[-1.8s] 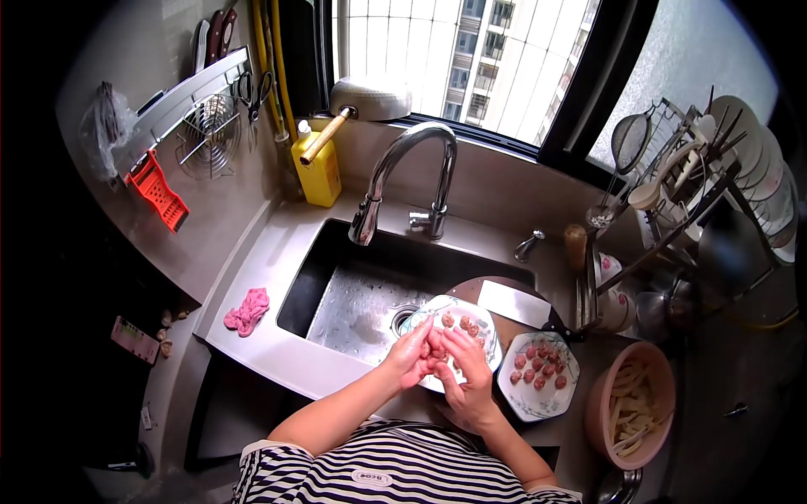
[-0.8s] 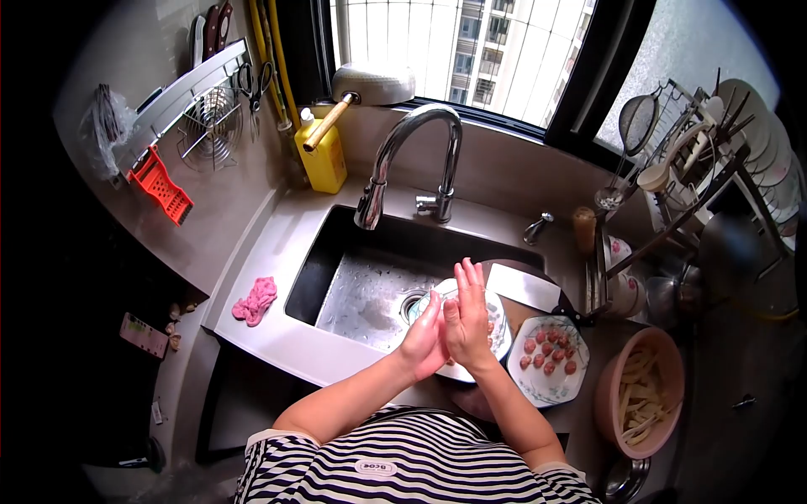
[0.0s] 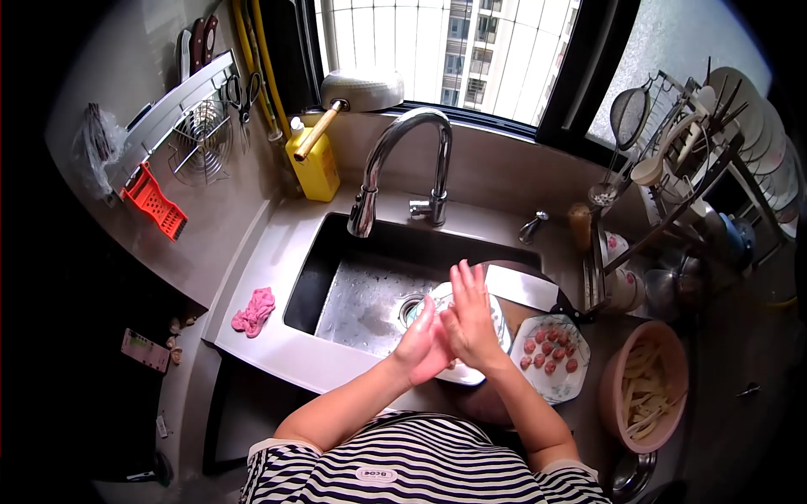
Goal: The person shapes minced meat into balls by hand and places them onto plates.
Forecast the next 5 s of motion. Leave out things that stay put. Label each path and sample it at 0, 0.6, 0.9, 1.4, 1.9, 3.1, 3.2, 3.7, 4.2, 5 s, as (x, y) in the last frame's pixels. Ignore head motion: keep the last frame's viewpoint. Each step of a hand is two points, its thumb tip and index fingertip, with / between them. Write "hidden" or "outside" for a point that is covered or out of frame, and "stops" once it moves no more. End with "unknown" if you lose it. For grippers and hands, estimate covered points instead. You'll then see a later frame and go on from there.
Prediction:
left hand: (425, 292)/(470, 295) (423, 294)/(454, 288) (416, 291)/(455, 292) (426, 295)/(462, 291) (432, 303)/(468, 299) (405, 296)/(429, 311) (418, 302)/(442, 313) (440, 313)/(452, 344) (409, 303)/(433, 320) (414, 304)/(465, 325)
right hand: (432, 320)/(447, 276) (412, 335)/(426, 290) (419, 342)/(438, 296) (402, 363)/(423, 305) (421, 328)/(438, 282) (645, 370)/(599, 363) (495, 363)/(490, 338) (482, 319)/(446, 322) (624, 356)/(581, 363) (472, 321)/(438, 325)

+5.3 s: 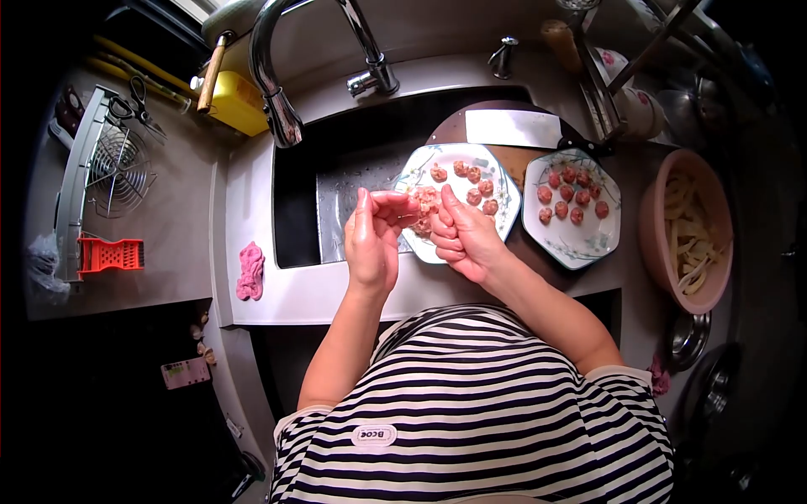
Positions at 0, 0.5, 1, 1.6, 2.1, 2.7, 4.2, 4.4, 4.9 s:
small pink meatball: (423, 233) (404, 241) (437, 235) (406, 245) (442, 233) (420, 247) hidden (412, 234) (421, 227)
left hand: (355, 193)/(401, 198) (388, 195)/(406, 226) (349, 201)/(426, 200) (386, 195)/(405, 232) (344, 196)/(413, 203) (394, 200)/(422, 221) (369, 198)/(393, 239) (362, 205)/(424, 230) (377, 196)/(414, 203)
right hand: (449, 188)/(448, 220) (442, 201)/(413, 201) (448, 195)/(423, 213) (462, 191)/(422, 198) (448, 195)/(434, 218) (443, 215)/(410, 202) (451, 202)/(424, 200) (461, 192)/(429, 198) (450, 210)/(410, 196)

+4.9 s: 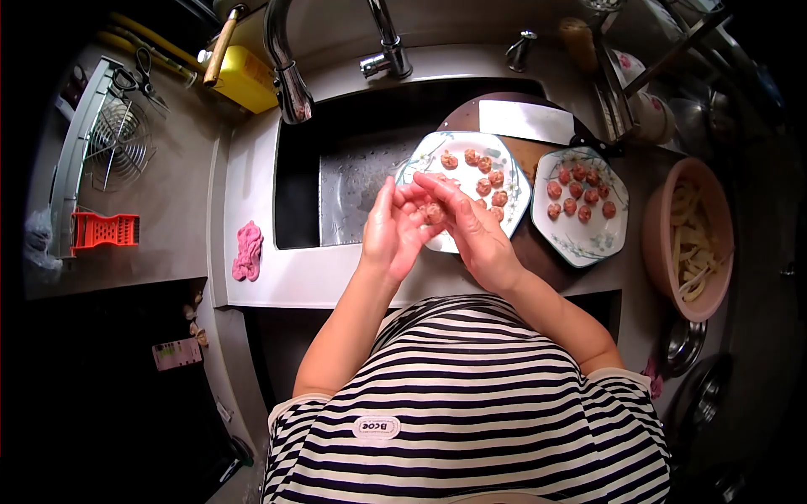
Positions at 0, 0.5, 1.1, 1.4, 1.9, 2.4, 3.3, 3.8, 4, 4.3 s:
left hand: (388, 178)/(426, 188) (391, 174)/(417, 216) (370, 171)/(409, 184) (411, 188)/(445, 199) (389, 179)/(453, 213) (393, 170)/(446, 163) (388, 176)/(449, 159) (377, 194)/(435, 148) (393, 178)/(457, 156) (398, 172)/(463, 157)
right hand: (466, 197)/(424, 180) (481, 183)/(440, 186) (468, 181)/(462, 217) (455, 205)/(424, 213) (484, 177)/(444, 186) (404, 242)/(402, 185) (390, 220)/(408, 135) (388, 264)/(397, 170) (380, 239)/(391, 145) (375, 240)/(377, 154)

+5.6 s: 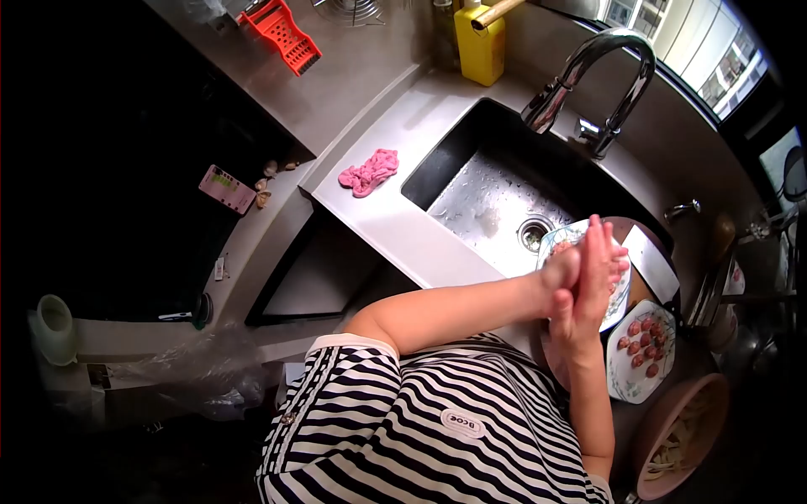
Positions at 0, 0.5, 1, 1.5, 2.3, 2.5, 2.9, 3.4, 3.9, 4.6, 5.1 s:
small pink meatball: hidden hidden hidden (560, 260) (581, 265) (587, 267) (599, 270) (645, 383) (644, 379) (647, 380) (643, 368)
left hand: (588, 221)/(628, 248) (589, 236)/(620, 258) (582, 232)/(617, 260) (563, 220)/(580, 252) (584, 221)/(620, 251) (576, 219)/(617, 246) (583, 220)/(617, 251) (573, 231)/(588, 245) (570, 235)/(580, 248) (562, 233)/(568, 240) (560, 288)/(587, 251)
right hand: (565, 280)/(600, 225) (589, 264)/(618, 222) (572, 279)/(609, 228) (637, 269)/(637, 241) (578, 252)/(613, 214) (536, 277)/(575, 225) (635, 275)/(615, 254) (642, 378)/(654, 365) (643, 374)/(652, 370) (648, 372)/(656, 366) (572, 299)/(596, 266)

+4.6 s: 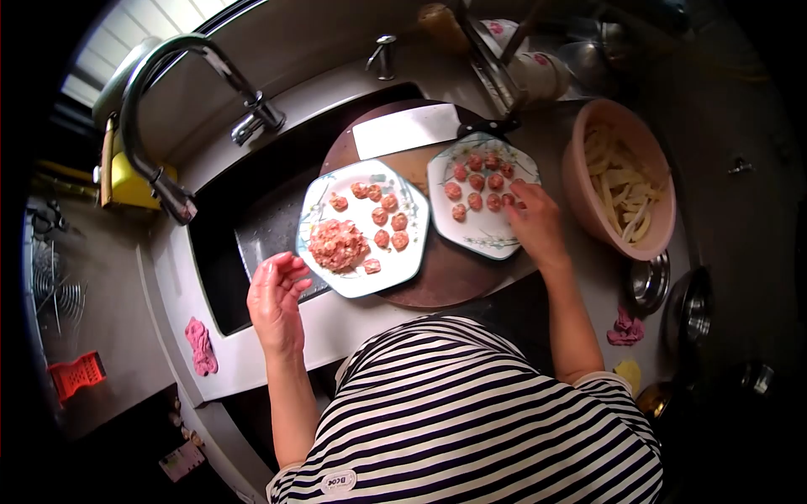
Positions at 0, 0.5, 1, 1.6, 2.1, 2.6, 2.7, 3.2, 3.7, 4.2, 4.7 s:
small portion of minced meat: hidden hidden hidden (335, 232) (334, 234) (333, 232) (333, 231) (295, 256) hidden hidden hidden
left hand: (271, 264)/(286, 254) (343, 270)/(314, 230) (333, 260)/(308, 232) (336, 249)/(319, 226) (335, 251)/(313, 226) (334, 253)/(306, 230) (336, 252)/(305, 230) (272, 246)/(296, 237) (269, 234)/(290, 254) (271, 235)/(298, 256) (260, 239)/(296, 274)
right hand: (510, 202)/(510, 188) (363, 261)/(340, 222) (352, 242)/(339, 222) (337, 228)/(330, 221) (334, 238)/(331, 229) (334, 237)/(334, 230) (332, 229)/(334, 228) (318, 255)/(292, 247) (318, 291)/(293, 287) (306, 255)/(296, 244) (309, 261)/(298, 256)

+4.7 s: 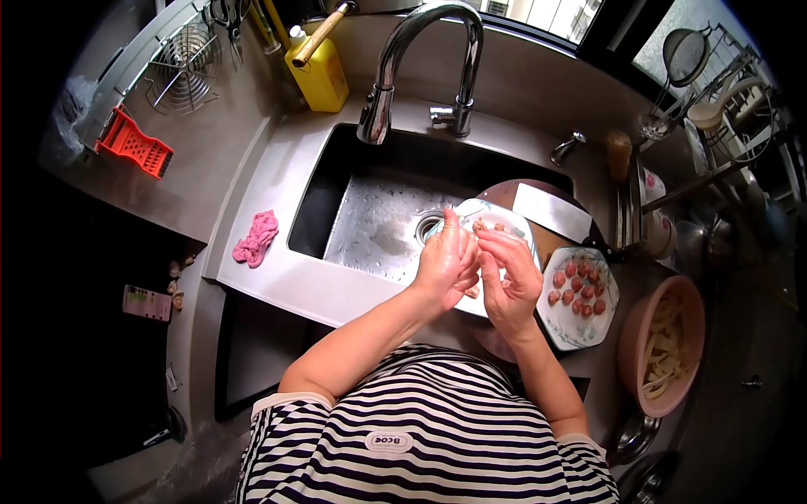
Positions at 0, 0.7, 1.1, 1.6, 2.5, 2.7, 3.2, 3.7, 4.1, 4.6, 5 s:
small portion of minced meat: hidden hidden hidden (467, 267) (489, 260) (493, 259) (500, 260) (507, 260) (512, 261) (470, 274) (461, 268)
left hand: (444, 208)/(453, 254) (444, 216)/(513, 241) (468, 229)/(507, 254) (454, 231)/(481, 245) (512, 272)/(506, 257) (498, 252)/(496, 238) (459, 230)/(477, 244) (511, 271)/(503, 265) (467, 223)/(486, 245) (463, 240)/(480, 249) (451, 227)/(461, 259)
right hand: (483, 253)/(483, 244) (477, 254)/(478, 243) (503, 220)/(491, 237) (464, 265)/(470, 252) (511, 243)/(485, 232) (532, 236)/(515, 255) (463, 296)/(465, 276) (510, 243)/(474, 239) (531, 235)/(513, 266) (464, 275)/(471, 274) (473, 282)/(469, 269)

